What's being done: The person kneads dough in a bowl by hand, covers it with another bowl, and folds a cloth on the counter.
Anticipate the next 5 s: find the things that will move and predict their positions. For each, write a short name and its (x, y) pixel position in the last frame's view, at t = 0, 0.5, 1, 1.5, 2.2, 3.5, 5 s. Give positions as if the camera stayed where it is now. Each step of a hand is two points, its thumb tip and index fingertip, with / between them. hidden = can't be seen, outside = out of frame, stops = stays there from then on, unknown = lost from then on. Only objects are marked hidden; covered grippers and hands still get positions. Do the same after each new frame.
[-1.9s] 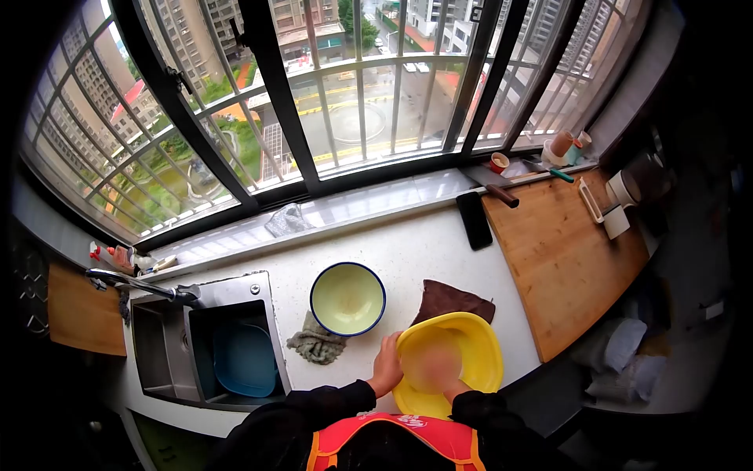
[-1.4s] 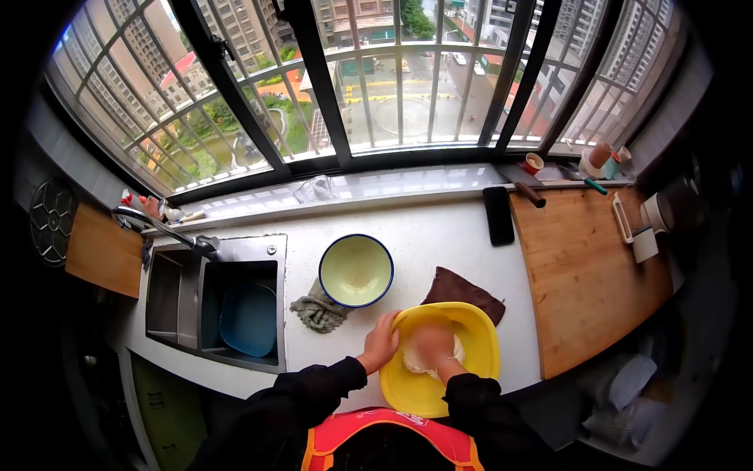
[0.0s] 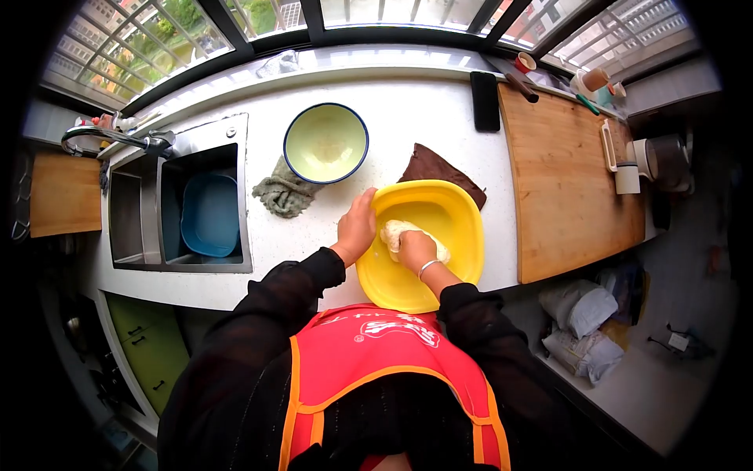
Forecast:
lump of white dough: (412, 241) (408, 250) (409, 263) (421, 262) (405, 240) (429, 259) (427, 242)
right hand: (398, 247)/(401, 245) (404, 257)/(402, 251) (401, 274)/(403, 258) (430, 274)/(424, 266) (391, 226)/(387, 216) (442, 263)/(441, 260) (363, 287)/(370, 279)

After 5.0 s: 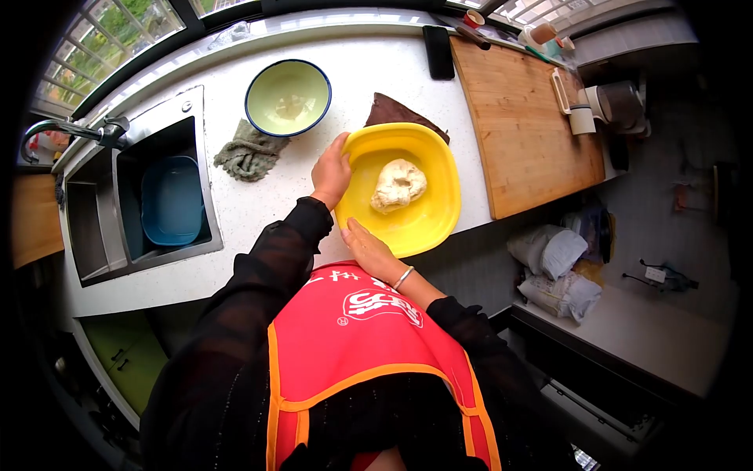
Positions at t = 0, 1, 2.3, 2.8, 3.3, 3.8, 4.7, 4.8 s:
right hand: (345, 233)/(350, 228) (420, 252)/(431, 232) (410, 224)/(414, 223) (410, 230)/(413, 230) (414, 218)/(418, 216) (394, 232)/(397, 230) (374, 214)/(366, 199) (390, 233)/(381, 220)

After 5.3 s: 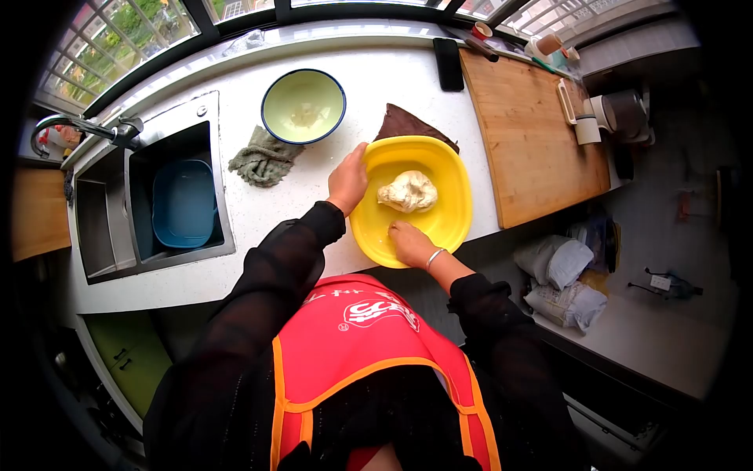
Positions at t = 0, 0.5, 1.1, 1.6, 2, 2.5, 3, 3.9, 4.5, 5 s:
lump of white dough: (408, 192) (408, 192) (408, 192) (408, 191) (402, 191) (386, 185) (391, 222) (395, 216) (393, 207) (389, 213)
left hand: (365, 166)/(365, 145) (366, 166)/(364, 145) (364, 165)/(363, 143) (365, 165)/(364, 144) (363, 163)/(365, 142) (363, 161)/(365, 139) (363, 163)/(367, 142) (362, 170)/(362, 147) (361, 170)/(361, 148) (351, 179)/(349, 158)
right hand: (396, 240)/(390, 231) (384, 241)/(374, 239) (383, 235)/(368, 235) (413, 218)/(407, 209) (404, 210)/(403, 182) (390, 176)/(393, 164) (392, 229)/(389, 223) (386, 216)/(385, 203) (383, 206)/(381, 195) (401, 189)/(403, 188)

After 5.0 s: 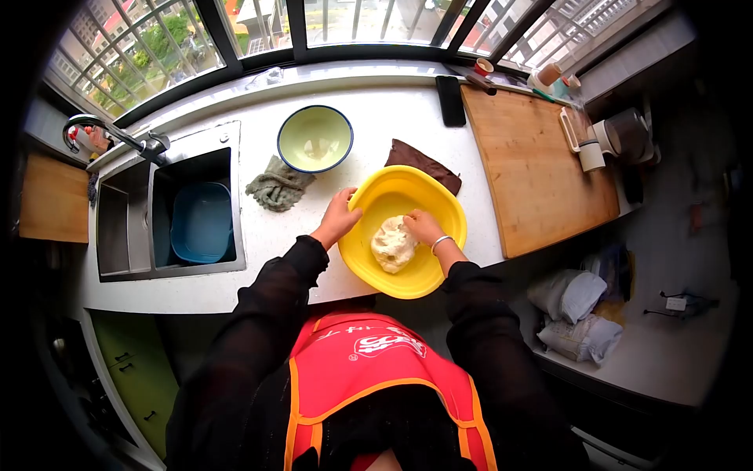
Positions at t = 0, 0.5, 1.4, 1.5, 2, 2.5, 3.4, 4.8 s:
lump of white dough: (394, 243) (391, 263) (389, 240) (389, 239) (390, 240) (390, 239) (404, 257) (387, 241)
left hand: (356, 206)/(354, 187) (357, 215)/(358, 202) stops
right hand: (403, 218)/(407, 218) (403, 276)/(400, 272) (390, 231)/(389, 229) (391, 229)/(388, 227) (401, 258)/(403, 252) (393, 254)/(392, 247) (405, 266)/(410, 250) (375, 227)/(374, 208)

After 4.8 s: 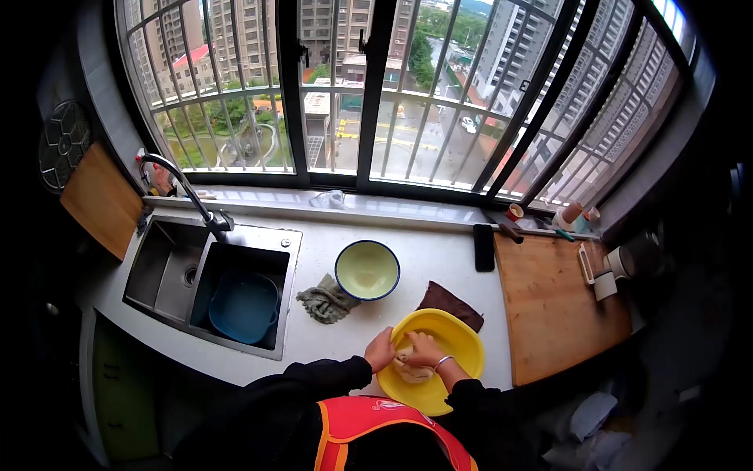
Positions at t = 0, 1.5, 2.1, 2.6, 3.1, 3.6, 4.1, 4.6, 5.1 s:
lump of white dough: (413, 365) (422, 356) (414, 363) (406, 373) (406, 357) (413, 356) (408, 367) (405, 369) (410, 348)
left hand: (393, 343)/(393, 334) (411, 326)/(415, 315) (398, 327)/(403, 316) stops
right hand: (405, 352)/(407, 336) (420, 349)/(420, 339) (423, 349)/(430, 346) (407, 386)/(409, 380) (411, 354)/(412, 346) (412, 345)/(412, 338) (413, 368)/(413, 361) (407, 373)/(407, 355) (407, 349)/(413, 334)

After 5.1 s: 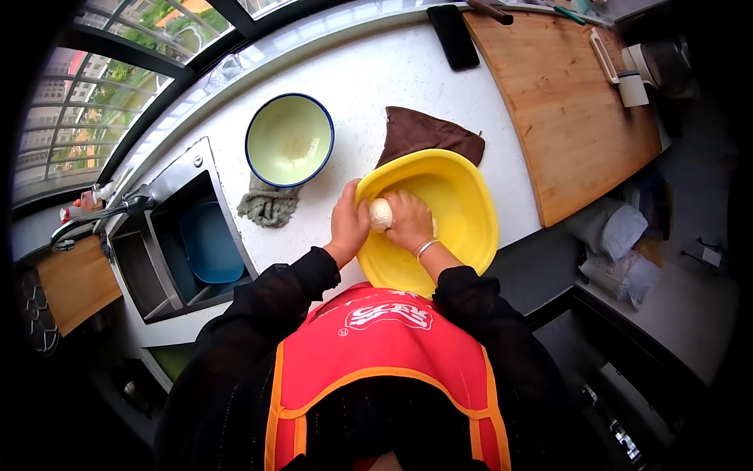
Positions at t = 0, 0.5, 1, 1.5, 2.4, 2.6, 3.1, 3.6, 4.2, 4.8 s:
yellow plastic basin: (426, 221) (425, 230) (424, 237) (423, 238) (417, 240) (420, 243) (420, 243) (420, 242) (423, 238) (426, 238)
lump of white dough: (391, 217) (389, 242) (405, 246) stops
left hand: (364, 201)/(361, 180) (361, 211)/(357, 192) (361, 240)/(354, 220) (361, 237)/(353, 218) (358, 216)/(356, 197) (361, 213)/(359, 194) stops
right hand: (388, 221)/(386, 200) (398, 262)/(395, 230) (429, 216)/(439, 198) (430, 219)/(442, 199) (461, 247)/(464, 240) (464, 238)/(468, 234) (475, 258)/(480, 255) (476, 262)/(480, 258) (435, 226)/(429, 217) (426, 246)/(421, 232)

